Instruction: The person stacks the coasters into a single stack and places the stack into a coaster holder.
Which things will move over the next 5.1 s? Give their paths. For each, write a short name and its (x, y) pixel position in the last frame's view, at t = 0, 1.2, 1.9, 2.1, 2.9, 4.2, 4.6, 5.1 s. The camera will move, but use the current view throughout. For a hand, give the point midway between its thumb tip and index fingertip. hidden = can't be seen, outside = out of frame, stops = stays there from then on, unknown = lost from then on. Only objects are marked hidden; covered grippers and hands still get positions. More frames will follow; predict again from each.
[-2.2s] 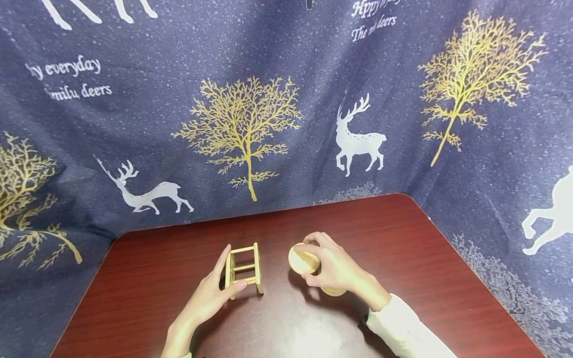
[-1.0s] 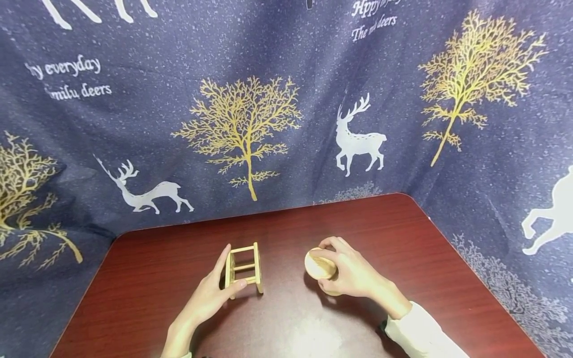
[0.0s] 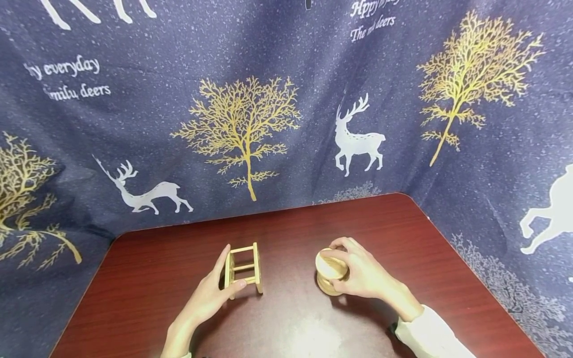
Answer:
left hand: (236, 264) (235, 263) (236, 263) (236, 263) (235, 263) (275, 264) (302, 271) (318, 269)
right hand: (327, 269) (330, 274) (330, 274) (332, 272) (340, 278) stops

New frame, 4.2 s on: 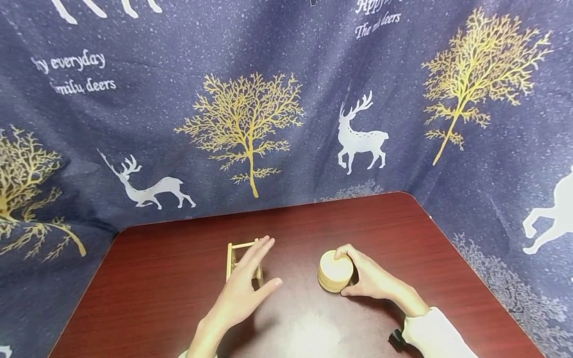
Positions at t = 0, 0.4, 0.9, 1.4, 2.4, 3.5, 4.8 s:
round wooden coaster: (337, 266) (337, 266) (337, 266) (337, 266) (333, 264) (322, 263) (318, 257)
stack of round wooden coasters: (335, 273) (335, 273) (335, 273) (336, 272) (332, 271) (323, 270) (329, 261)
left hand: (276, 261) (304, 268) (319, 266) (317, 263) (318, 261) (311, 262) (311, 259)
right hand: (338, 278) (338, 278) (338, 278) (338, 278) (334, 277) (325, 276) (321, 261)

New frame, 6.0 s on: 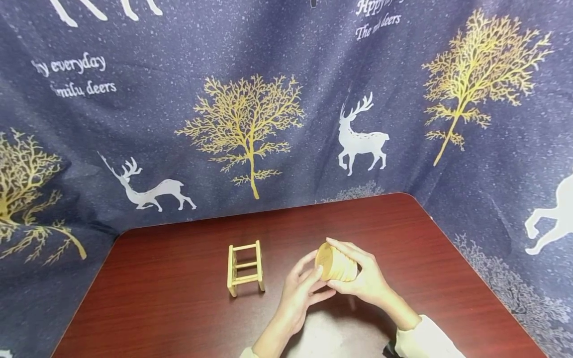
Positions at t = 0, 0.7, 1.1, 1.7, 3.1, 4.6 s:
round wooden coaster: (324, 262) (313, 262) (304, 258) (282, 252) (237, 254) (228, 260)
stack of round wooden coasters: (337, 265) (326, 262) (316, 258) (295, 252) (249, 253) (240, 260)
left hand: (321, 260) (310, 261) (300, 256) (280, 251) (235, 251) (228, 258)
right hand: (327, 263) (315, 262) (305, 258) (282, 252) (234, 255) (225, 261)

